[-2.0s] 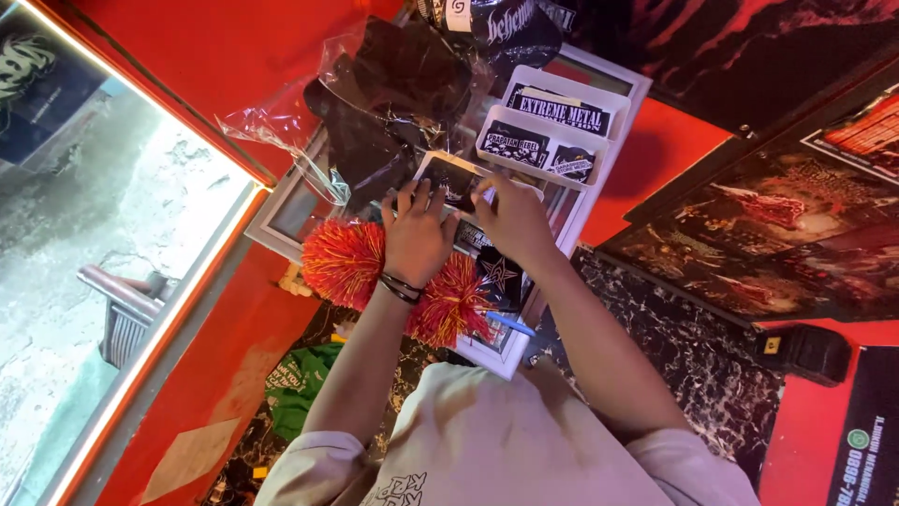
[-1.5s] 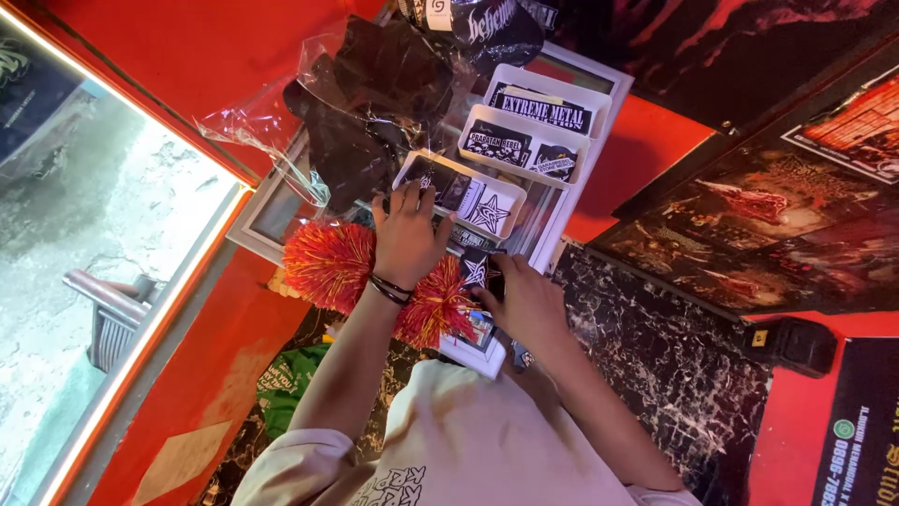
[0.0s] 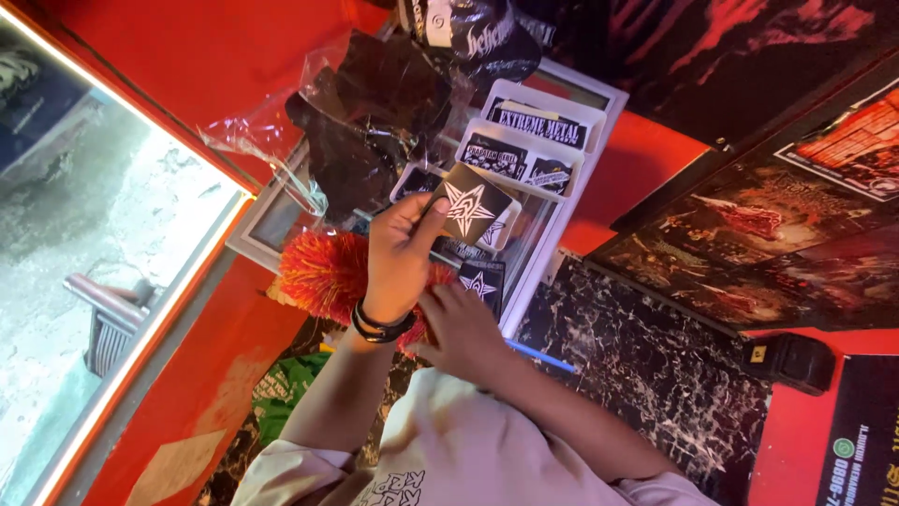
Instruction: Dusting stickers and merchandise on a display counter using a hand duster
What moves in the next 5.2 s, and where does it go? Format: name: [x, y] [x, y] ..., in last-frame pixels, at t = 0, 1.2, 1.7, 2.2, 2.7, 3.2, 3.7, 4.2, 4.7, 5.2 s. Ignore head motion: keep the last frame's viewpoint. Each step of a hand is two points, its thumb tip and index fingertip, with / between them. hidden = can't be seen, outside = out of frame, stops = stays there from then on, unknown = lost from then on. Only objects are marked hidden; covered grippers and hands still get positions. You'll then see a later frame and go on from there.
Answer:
red and yellow duster with blue handle: [368, 285] [488, 225] [556, 189] [494, 210] [531, 208] [536, 172] [473, 194] [580, 168] [582, 162] [531, 228]
black sticker with white star: [468, 207] hidden [454, 176] [440, 175] [452, 173] [467, 167] [459, 160] [453, 154] [479, 144] [434, 152]
left hand: [440, 208]/[451, 214] [427, 198]/[430, 170] [432, 190]/[447, 172] [422, 193]/[445, 178] [436, 186]/[450, 166] [441, 174]/[455, 149] [432, 178]/[453, 154] [419, 173]/[434, 152] [458, 177]/[471, 160] [431, 180]/[416, 149]
right hand: [408, 342]/[420, 296] [521, 295]/[521, 253] [536, 275]/[544, 233] [520, 266]/[519, 236] [532, 284]/[523, 254] [517, 263]/[528, 233] [510, 271]/[518, 229] [537, 249]/[560, 214] [547, 241]/[562, 207] [508, 301]/[520, 243]

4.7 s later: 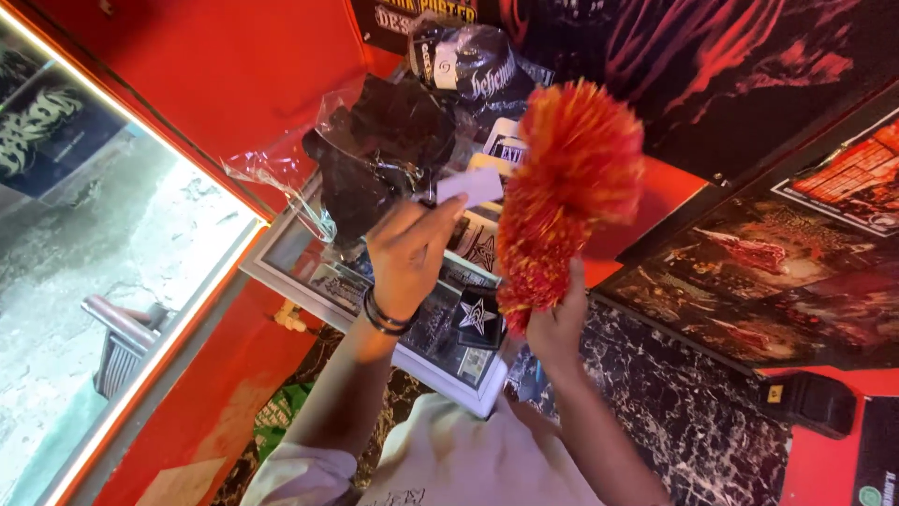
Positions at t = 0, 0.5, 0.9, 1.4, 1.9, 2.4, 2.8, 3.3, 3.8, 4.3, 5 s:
red and yellow duster with blue handle: [565, 204] [511, 263] [506, 267] [512, 234] [470, 260] [477, 231] [376, 329] [386, 324] stops
black sticker with white star: [471, 187] [433, 191] [440, 216] [439, 217] [428, 218] [416, 219] [359, 271] [438, 264] [453, 235] [432, 219] [422, 233]
left hand: [453, 216]/[464, 201] [430, 219]/[417, 190] [410, 227]/[419, 207] [407, 218]/[424, 195] [408, 219]/[420, 200] [407, 220]/[422, 204] [336, 289]/[356, 267] [440, 282]/[453, 277] [361, 372]/[361, 277] [360, 418]/[415, 368] [445, 270]/[432, 241]
right hand: [540, 276]/[554, 245] [499, 332]/[512, 277] [503, 320]/[498, 304] [503, 293]/[512, 266] [494, 303]/[513, 269] [484, 291]/[489, 273] [414, 380]/[410, 325] [487, 270]/[471, 269] [476, 237]/[483, 222] [449, 228]/[451, 211] [449, 228]/[454, 218]

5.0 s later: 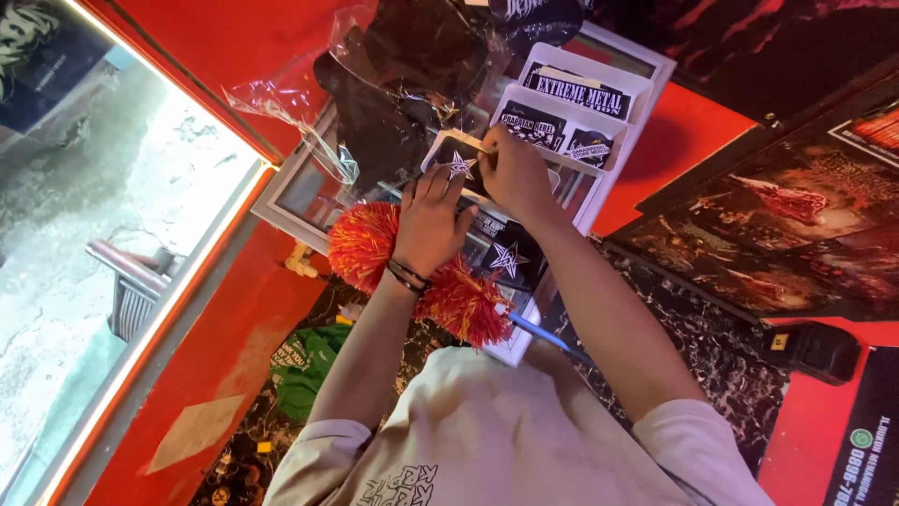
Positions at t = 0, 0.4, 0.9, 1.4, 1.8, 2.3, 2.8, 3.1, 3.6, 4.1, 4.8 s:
red and yellow duster with blue handle: [426, 281] [426, 281] [426, 281] [426, 281] [426, 281] [398, 259] [645, 201] [527, 226] [620, 204] [609, 155] [609, 181]
black sticker with white star: [508, 259] [508, 259] [516, 252] [523, 249] [540, 233] [526, 191] [430, 166] [460, 160] [504, 151] stops
left hand: [475, 209]/[462, 176] [480, 195]/[455, 168] [499, 218]/[494, 188] [506, 283]/[504, 240] [512, 263]/[504, 228] [494, 195]/[502, 206] [413, 195]/[425, 176] [465, 183]/[479, 155] [470, 193]/[486, 158] [473, 189]/[481, 154] [469, 177]/[483, 144]
right hand: [479, 162]/[485, 150] [489, 191]/[488, 187] [521, 276]/[538, 237] [527, 266]/[542, 237] [552, 240]/[552, 238] [448, 309]/[442, 267] [580, 280]/[600, 255] [560, 260]/[569, 223] [574, 288]/[580, 248] [586, 232]/[608, 184] [596, 244]/[580, 215]

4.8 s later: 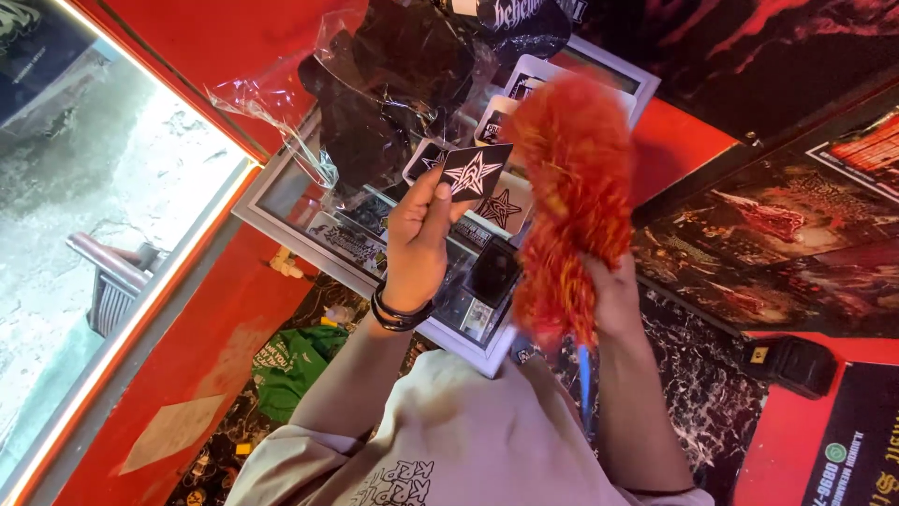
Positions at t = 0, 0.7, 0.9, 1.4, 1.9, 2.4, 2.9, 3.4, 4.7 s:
red and yellow duster with blue handle: [569, 204] [498, 278] [584, 227] [575, 206] [498, 246] [553, 179] [473, 218] [582, 184] [412, 281]
black sticker with white star: [473, 173] [483, 159] [482, 171] [482, 189] [467, 184] [454, 180] [457, 179] [461, 178] [383, 178]
left hand: [444, 189]/[459, 157] [450, 189]/[456, 161] [453, 196]/[460, 176] [456, 206]/[465, 191] [444, 189]/[453, 164] [432, 189]/[444, 165] [428, 185]/[439, 158] [436, 188]/[442, 160] [349, 204]/[327, 164]
right hand: [568, 260]/[554, 231] [551, 294]/[531, 262] [578, 265]/[566, 233] [582, 259]/[600, 215] [532, 294]/[546, 249] [554, 257]/[564, 207] [525, 260]/[524, 220] [569, 250]/[575, 200] [471, 323]/[436, 276]

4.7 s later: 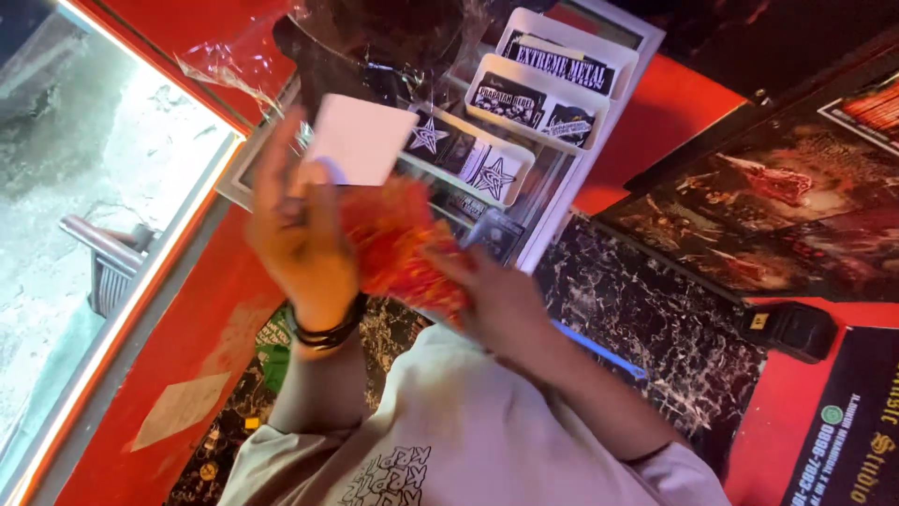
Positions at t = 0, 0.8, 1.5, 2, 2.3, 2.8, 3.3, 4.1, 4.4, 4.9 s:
red and yellow duster with blue handle: [400, 253] [411, 255] [411, 255] [411, 255] [411, 255] [411, 255] [482, 240] [510, 233] [544, 181] [557, 145]
black sticker with white star: [358, 141] [484, 149] [432, 135] stops
dark sticker with skull and border: [493, 236] [493, 236] [490, 228] [488, 223] [498, 233] [464, 191] [391, 154] [448, 132] [444, 161] [446, 159]
left hand: [322, 171]/[293, 126] [440, 199]/[421, 147] [439, 202]/[430, 156] [475, 229]/[469, 206] [492, 268]/[478, 219] [464, 194]/[469, 201] [400, 172]/[413, 144] [420, 161]/[440, 135] [425, 170]/[442, 142] [427, 174]/[440, 141]
right hand: [464, 295]/[426, 247] [495, 154]/[507, 163] [440, 142]/[457, 154] [507, 244]/[530, 215] [508, 255]/[527, 223] [517, 214]/[533, 192] [496, 272]/[515, 213] [580, 266]/[546, 219] [576, 238]/[554, 223] [573, 224]/[558, 198]

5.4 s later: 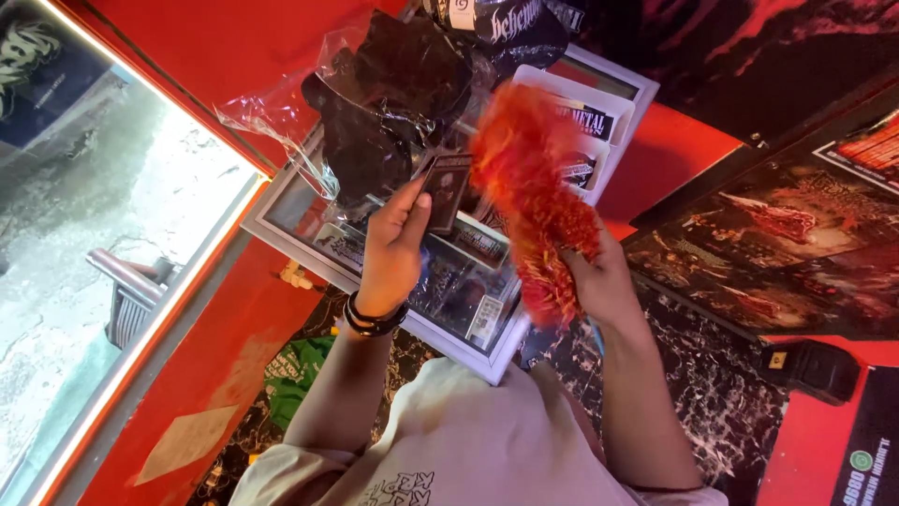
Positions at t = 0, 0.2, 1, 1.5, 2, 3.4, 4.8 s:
red and yellow duster with blue handle: [534, 204] [502, 240] [523, 227] [436, 281] [427, 272] [437, 238] [405, 293]
dark sticker with skull and border: [444, 193] [441, 192] [410, 204] [362, 199] [356, 199] hidden [406, 211]
left hand: [416, 195]/[435, 168] [428, 198]/[452, 178] [408, 233]/[378, 198] [349, 224]/[353, 207] [342, 230]/[350, 208] [390, 215]/[397, 196] [405, 211]/[412, 206]
right hand: [546, 255]/[532, 231] [546, 270]/[537, 232] [544, 303]/[556, 250] [466, 293]/[456, 270] [477, 297]/[454, 277] [490, 290]/[466, 245] [409, 332]/[410, 272]

